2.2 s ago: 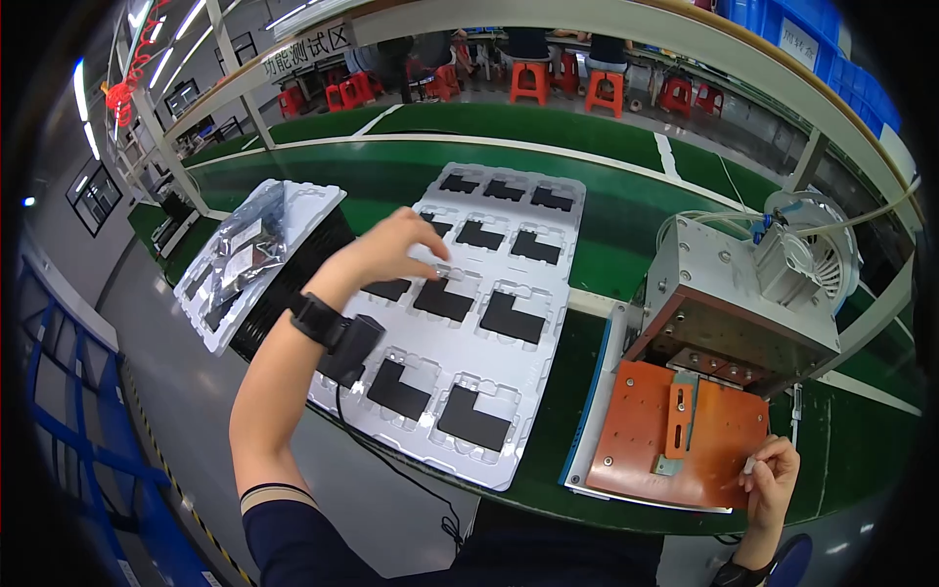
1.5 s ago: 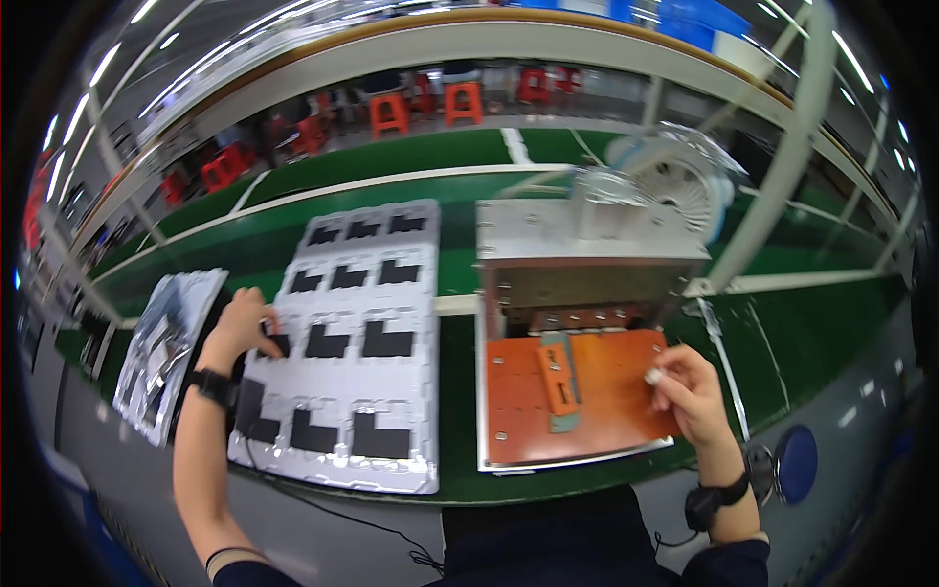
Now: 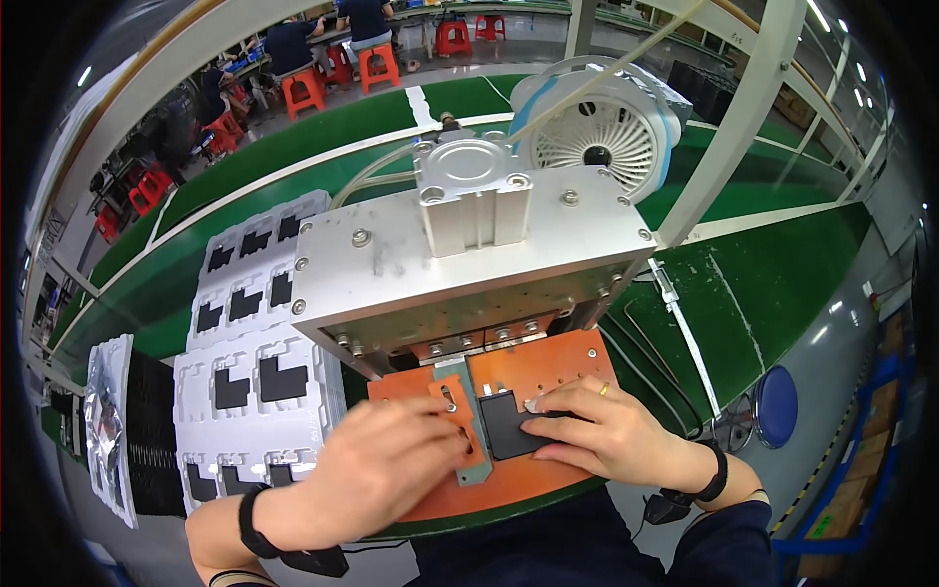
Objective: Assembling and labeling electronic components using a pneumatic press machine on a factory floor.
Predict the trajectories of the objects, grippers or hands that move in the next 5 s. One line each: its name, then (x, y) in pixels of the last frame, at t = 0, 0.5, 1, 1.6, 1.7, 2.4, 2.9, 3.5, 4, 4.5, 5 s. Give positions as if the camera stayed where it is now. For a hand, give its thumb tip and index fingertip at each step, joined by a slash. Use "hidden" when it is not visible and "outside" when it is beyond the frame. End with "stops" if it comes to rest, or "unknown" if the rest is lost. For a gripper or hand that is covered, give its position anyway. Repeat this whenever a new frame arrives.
black L-shaped battery: (512, 427) (534, 431) (522, 432) (524, 439) (523, 438) (520, 436) (525, 439) (507, 403) (518, 427) stops
small white wipe: (533, 404) (546, 388) (519, 387) (513, 378) (516, 368) (516, 371) (540, 399) (528, 376) hidden hidden hidden
left hand: (450, 469)/(460, 445) (503, 547)/(513, 464) (500, 543)/(509, 466) (502, 540)/(510, 466) (501, 540)/(511, 467) (501, 540)/(511, 466) (495, 544)/(506, 470) (490, 528)/(501, 439) (489, 523)/(502, 435) stops
right hand: (546, 458)/(533, 428) (557, 393)/(560, 373) (529, 417)/(515, 400) (522, 427)/(507, 396) (523, 423)/(509, 395) (528, 421)/(510, 392) (546, 469)/(531, 424) (538, 430)/(527, 396) stops

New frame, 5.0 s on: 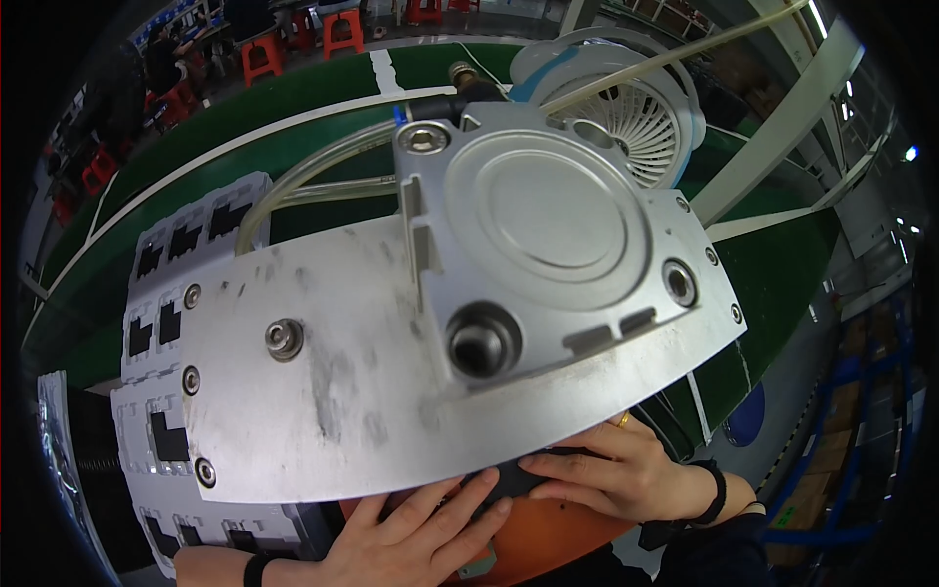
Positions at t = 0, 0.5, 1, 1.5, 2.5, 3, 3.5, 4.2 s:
black L-shaped battery: (512, 478) (512, 452) (316, 527) (135, 446) stops
black L-shaped battery: (170, 440) (170, 440) (170, 440) (170, 440) (170, 440) (193, 427) (131, 469) hidden
small white wipe: hidden (545, 431) (550, 447) (556, 474) (574, 465) (706, 485) (651, 544) outside
left hand: outside/(505, 505) (477, 569)/(495, 509) (281, 534)/(249, 469) (121, 435)/(105, 418) (117, 451)/(107, 423) (205, 389)/(188, 395) (119, 417)/(114, 430) outside
right hand: (541, 496)/(530, 462) (547, 487)/(548, 467) (543, 532)/(561, 451) (558, 492)/(565, 477) (570, 473)/(577, 455) (677, 530)/(733, 459) (844, 499)/(874, 427) outside

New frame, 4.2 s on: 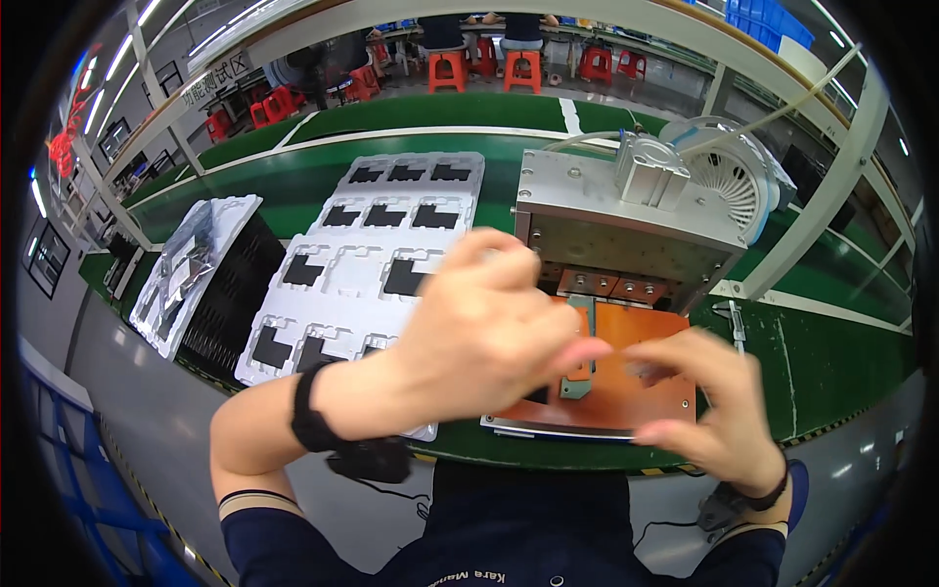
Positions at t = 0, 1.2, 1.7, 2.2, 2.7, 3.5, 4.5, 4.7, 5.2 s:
black L-shaped battery: hidden (624, 387) (623, 382) (623, 378) (609, 384) (612, 392) (609, 396) (608, 401) (607, 392)
black L-shaped battery: (317, 355) (327, 348) (399, 317) (391, 316) stops
small white wipe: (640, 368) (685, 372) (640, 365) hidden hidden hidden (626, 330) (617, 335) (637, 364)
left hand: (586, 355)/(532, 343) (355, 322)/(333, 327) (424, 283)/(418, 283) (343, 497)/(344, 569) (385, 398)/(372, 480) (560, 477)/(600, 418) (550, 484)/(591, 417) (550, 483)/(590, 418) (544, 471)/(601, 399)
right hand: (618, 441)/(638, 350) (655, 406)/(669, 369) (634, 414)/(639, 377) (635, 365)/(628, 342) (621, 367)/(607, 343) (626, 381)/(619, 354) (625, 371)/(605, 351) (624, 375)/(603, 352) (627, 412)/(633, 381)

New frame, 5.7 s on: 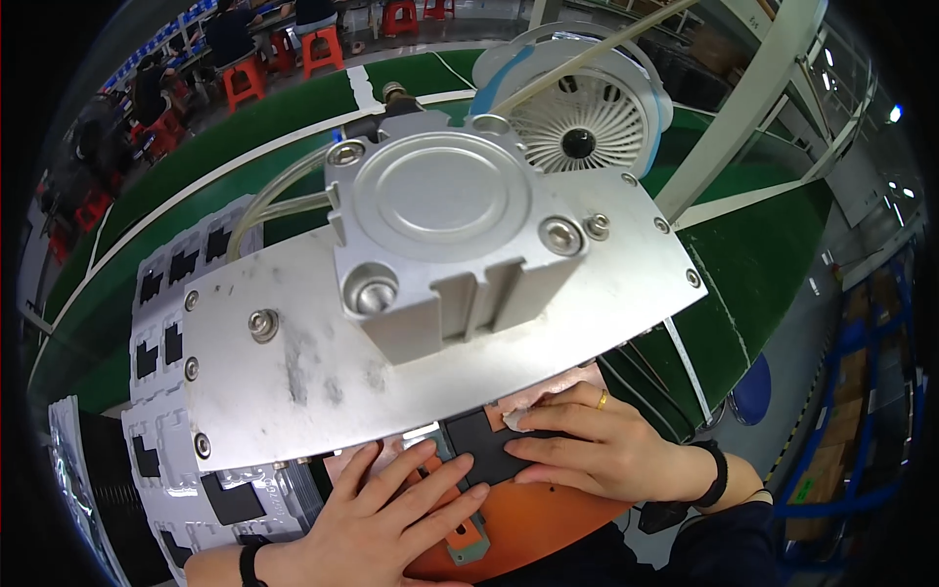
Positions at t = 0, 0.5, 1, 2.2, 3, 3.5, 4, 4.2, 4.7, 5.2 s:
black L-shaped battery: (487, 449) (494, 461) (495, 461) (490, 451) (171, 434) (177, 454) stops
black L-shaped battery: (232, 500) (232, 500) (232, 500) (232, 500) (232, 500) (242, 503) (235, 494) (237, 504) (543, 534) (521, 500)
small white wipe: (514, 420) hidden hidden (514, 416) (545, 440) (554, 456) (538, 479) (540, 482) (612, 439) (534, 449)
left hand: outside/(472, 501) (475, 584)/(482, 494) (475, 582)/(486, 493) (475, 577)/(476, 495) (158, 431)/(149, 408) (263, 520)/(240, 485) (258, 518)/(236, 477) (249, 518)/(228, 495) (554, 532)/(556, 494) (451, 550)/(492, 519)
right hand: (528, 481)/(519, 451) (529, 484)/(521, 452) (531, 482)/(523, 452) (530, 474)/(538, 451) (550, 472)/(552, 432) (550, 474)/(551, 450) (534, 494)/(534, 476) (540, 499)/(537, 479) (603, 501)/(610, 458) (556, 501)/(545, 472)

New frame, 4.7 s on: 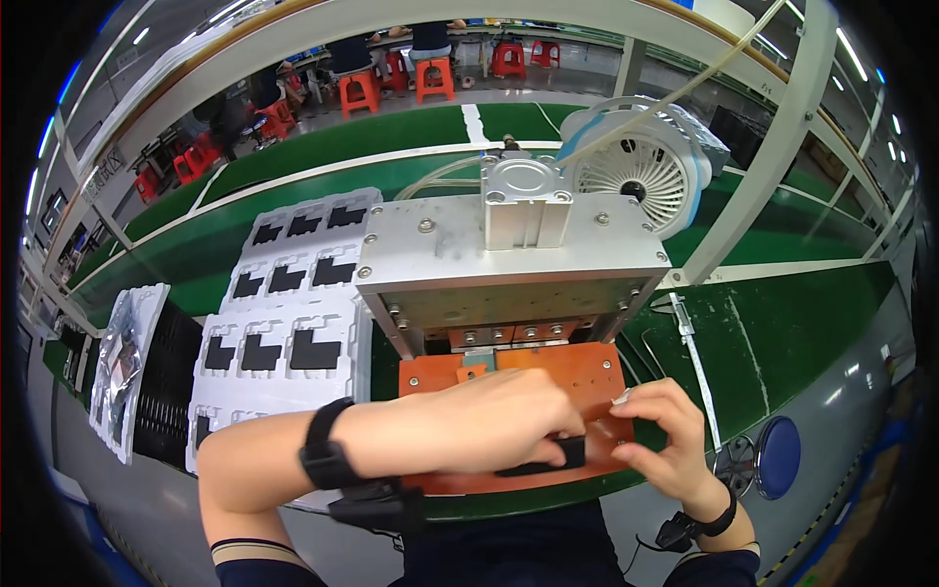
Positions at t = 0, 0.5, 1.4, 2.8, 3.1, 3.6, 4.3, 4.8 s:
black L-shaped battery: (550, 456) (543, 415) (532, 417) (539, 418) (528, 384) (529, 383) (530, 390) (527, 382)
small white wipe: (621, 398) (561, 400) (538, 384) (559, 383) (553, 377) (553, 378) (556, 384) (551, 377)
left hand: (559, 462)/(568, 436) (476, 444)/(516, 419) (503, 525)/(525, 456) (499, 528)/(519, 459) (491, 516)/(511, 430) (498, 505)/(514, 430) stops
right hand: (605, 455)/(616, 412) (568, 452)/(565, 419) (548, 419)/(539, 395) (560, 430)/(549, 393) (556, 430)/(553, 397) stops

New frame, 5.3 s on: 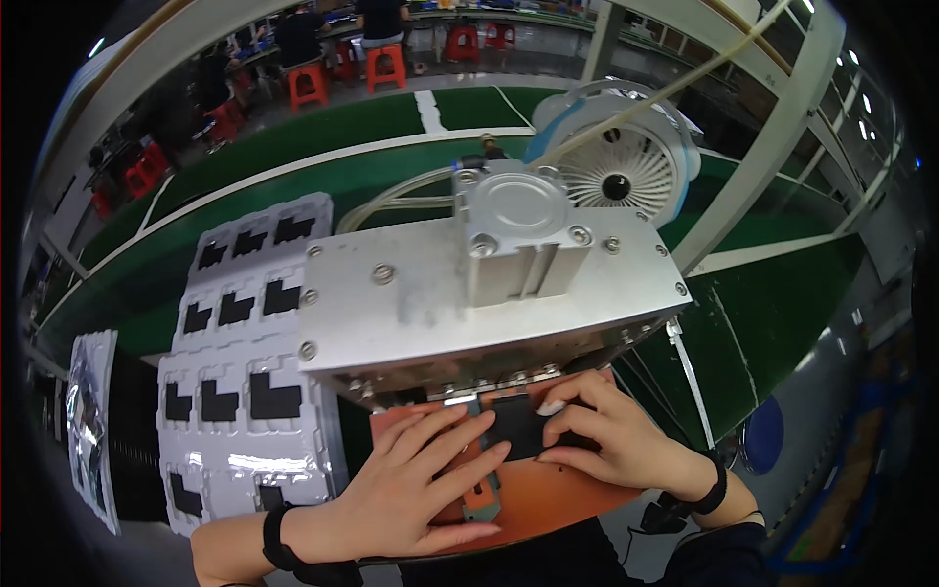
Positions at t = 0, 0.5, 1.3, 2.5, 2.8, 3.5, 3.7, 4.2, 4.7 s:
black L-shaped battery: (518, 427) (361, 502) (246, 491) (230, 501) stops
black L-shaped battery: (273, 499) (273, 499) (273, 499) (308, 513) (400, 567) (570, 449) (532, 469) stops
black L-shaped battery: (185, 496) (185, 496) (185, 496) (185, 496) (185, 496) (197, 490) (183, 483) (257, 455) (243, 453)
small white wipe: (552, 409) (562, 429) (581, 440) (557, 469) hidden hidden hidden hidden hidden
left hand: (492, 529)/(501, 451) (340, 514)/(331, 478) (262, 488)/(248, 481) (321, 485)/(299, 489) (407, 536)/(369, 531) (202, 465)/(195, 468) (176, 450)/(170, 462) (274, 412)/(259, 410) (509, 566)/(516, 488)
right hand: (547, 461)/(554, 439) (556, 490)/(576, 430) (577, 452)/(584, 439) (553, 481)/(548, 462) (403, 582)/(379, 537) (601, 443)/(599, 424) (562, 450)/(562, 436) (531, 452)/(513, 433) (529, 455)/(506, 431)

